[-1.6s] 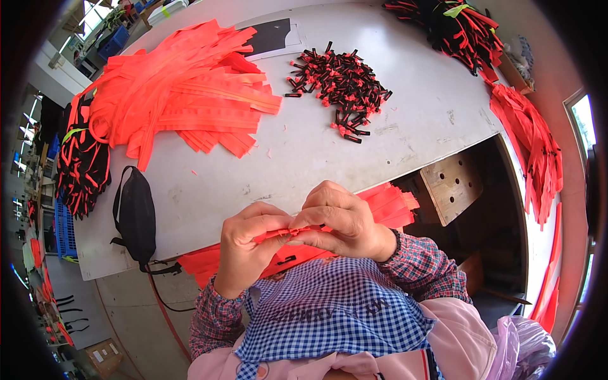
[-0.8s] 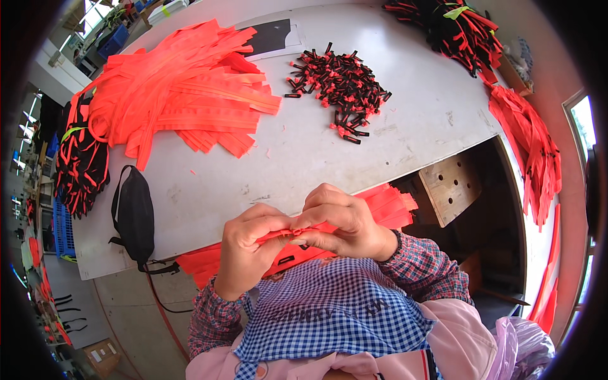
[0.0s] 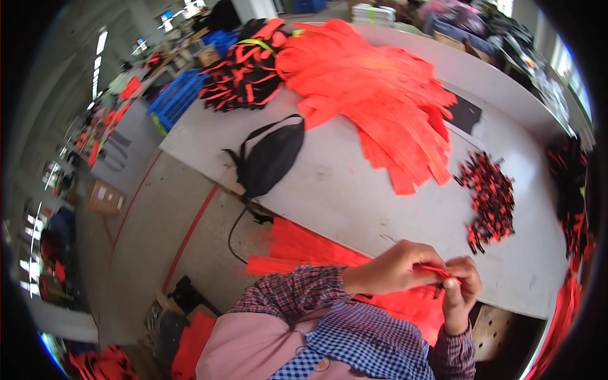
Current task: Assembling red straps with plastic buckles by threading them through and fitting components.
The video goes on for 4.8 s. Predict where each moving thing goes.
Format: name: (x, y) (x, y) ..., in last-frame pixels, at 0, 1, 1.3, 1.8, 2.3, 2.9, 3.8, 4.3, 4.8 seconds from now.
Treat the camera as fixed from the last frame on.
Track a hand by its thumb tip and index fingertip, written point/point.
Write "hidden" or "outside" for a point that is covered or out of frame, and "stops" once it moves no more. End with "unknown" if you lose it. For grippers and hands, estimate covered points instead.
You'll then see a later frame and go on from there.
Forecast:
red zipper strap: (432, 275) (408, 272) (394, 274) (380, 283) (380, 283) (380, 283) hidden hidden hidden
red zipper slider with black pull tab: (437, 290) (367, 293) (354, 289) (334, 270) (334, 270) hidden hidden hidden hidden
red zipper strap: hidden hidden hidden hidden (369, 138) (377, 202) (379, 219) (388, 220) (392, 216)
red zipper slider with black pull tab: hidden hidden hidden hidden hidden hidden hidden (471, 242) (464, 255)
left hand: (435, 282)/(440, 274) (375, 284)/(377, 267) (354, 272)/(346, 257) (379, 157)/(383, 145) (392, 173)/(397, 166) (405, 259)/(407, 251) (403, 268)/(418, 265) (404, 265)/(410, 256) (409, 256)/(412, 248)

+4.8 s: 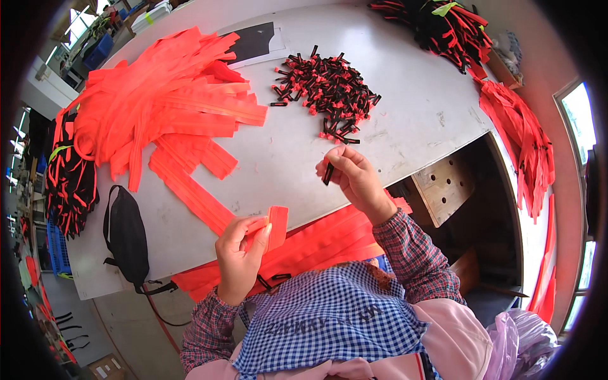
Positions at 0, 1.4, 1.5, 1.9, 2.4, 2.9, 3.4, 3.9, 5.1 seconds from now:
red zipper strap: (217, 215) (219, 220) (218, 219) (220, 222) (222, 221) (220, 222) (217, 223) (217, 226) (221, 228)
red zipper slider with black pull tab: (329, 172) (285, 238) (285, 245) (276, 251) (269, 253) (270, 258) (275, 259) (278, 252) (278, 259)
left hand: (267, 229)/(263, 220) (273, 233)/(272, 212) (269, 234)/(268, 210) (271, 238)/(275, 215) (269, 244)/(274, 221) (267, 247)/(272, 227) (268, 247)/(273, 227) (272, 249)/(273, 235) (276, 259)/(278, 250)
right hand: (331, 157)/(327, 162) (292, 231)/(281, 226) (291, 232)/(281, 231) (288, 234)/(286, 238) (286, 233)/(285, 237) (283, 241)/(275, 242) (282, 241)/(277, 243) (282, 255)/(277, 240) (283, 270)/(283, 255)

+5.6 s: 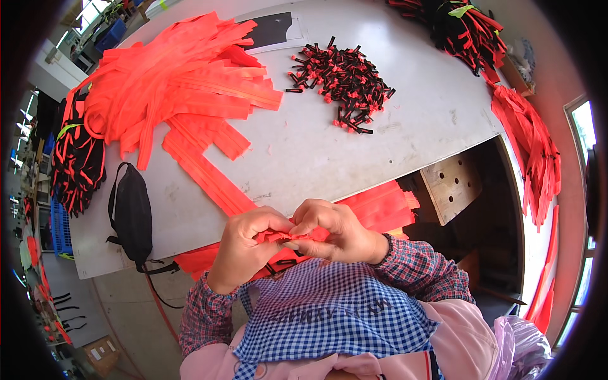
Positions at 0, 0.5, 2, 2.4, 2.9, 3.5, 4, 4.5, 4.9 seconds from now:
red zipper strap: (236, 203) (232, 205) (252, 246) (265, 248) (290, 244) (280, 244) (278, 243) (275, 248) (275, 248)
red zipper slider with black pull tab: (295, 248) (297, 241) (289, 260) stops
red zipper slider with black pull tab: hidden hidden hidden hidden hidden (339, 118) (306, 168) (298, 207) (293, 213)
left hand: (290, 240)/(291, 231) (294, 234)/(290, 223) (154, 207)/(150, 194) (269, 221)/(267, 193) (273, 227)/(282, 217) (236, 215)/(236, 204) (246, 211)/(247, 199) (260, 219)/(266, 204) (261, 221)/(262, 208)
right hand: (294, 250)/(301, 238) (293, 235)/(291, 225) (372, 203)/(376, 190) (275, 213)/(269, 206) (276, 198)/(274, 214) (335, 123)/(335, 116) (306, 152)/(311, 144) (279, 216)/(280, 200) (279, 223)/(274, 207)

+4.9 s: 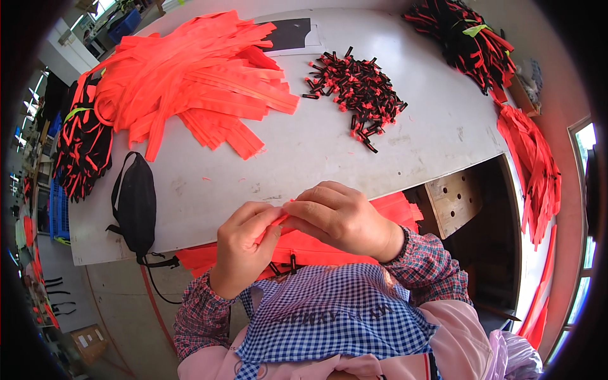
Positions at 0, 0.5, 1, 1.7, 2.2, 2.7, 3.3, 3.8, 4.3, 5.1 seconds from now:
red zipper strap: (289, 248) (291, 248) (287, 248) (288, 249) (287, 253) (287, 254) (288, 252) (287, 250) (266, 221) (254, 181)
red zipper slider with black pull tab: (293, 262) (293, 262) (293, 262) (293, 262) (293, 262) (293, 262) (293, 262) (293, 262) (290, 250) (224, 250)
red zipper slider with black pull tab: (309, 215) (302, 221) (295, 228) (260, 225) (261, 242) (257, 242) (263, 245) (285, 204) (274, 195) (228, 161)
left hand: (276, 221)/(278, 208) (281, 224)/(284, 210) (276, 223)/(279, 197) (286, 231)/(290, 204) (278, 236)/(283, 221) (282, 238)/(284, 225) (289, 236)/(289, 226) (297, 225)/(288, 214) (241, 183)/(231, 148) (253, 204)/(258, 176)
right hand: (295, 224)/(293, 207) (301, 224)/(291, 206) (300, 223)/(287, 221) (295, 222)/(288, 221) (290, 243)/(290, 227) (290, 244)/(290, 229) (295, 234)/(295, 227) (292, 211)/(295, 212) (225, 159)/(249, 150) unknown

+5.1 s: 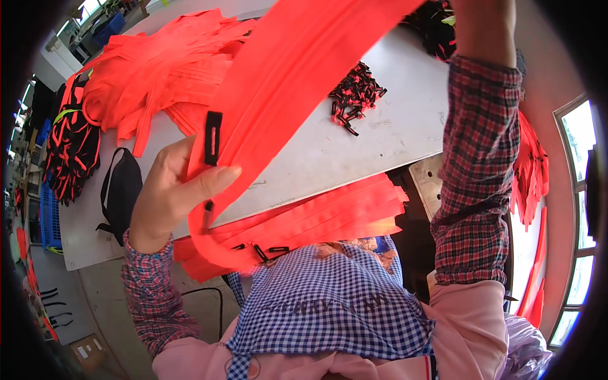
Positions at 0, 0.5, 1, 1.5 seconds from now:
red zipper strap: (237, 157) (290, 235) (283, 238) (283, 238)
red zipper slider with black pull tab: (208, 211) (255, 268) stops
red zipper slider with black pull tab: (213, 139) (264, 246) stops
red zipper slider with black pull tab: (350, 128) (350, 128) (297, 123) (295, 124)
left hand: (235, 168)/(240, 145) (260, 240)/(258, 218) (242, 222)/(241, 203) (174, 121)/(167, 112)

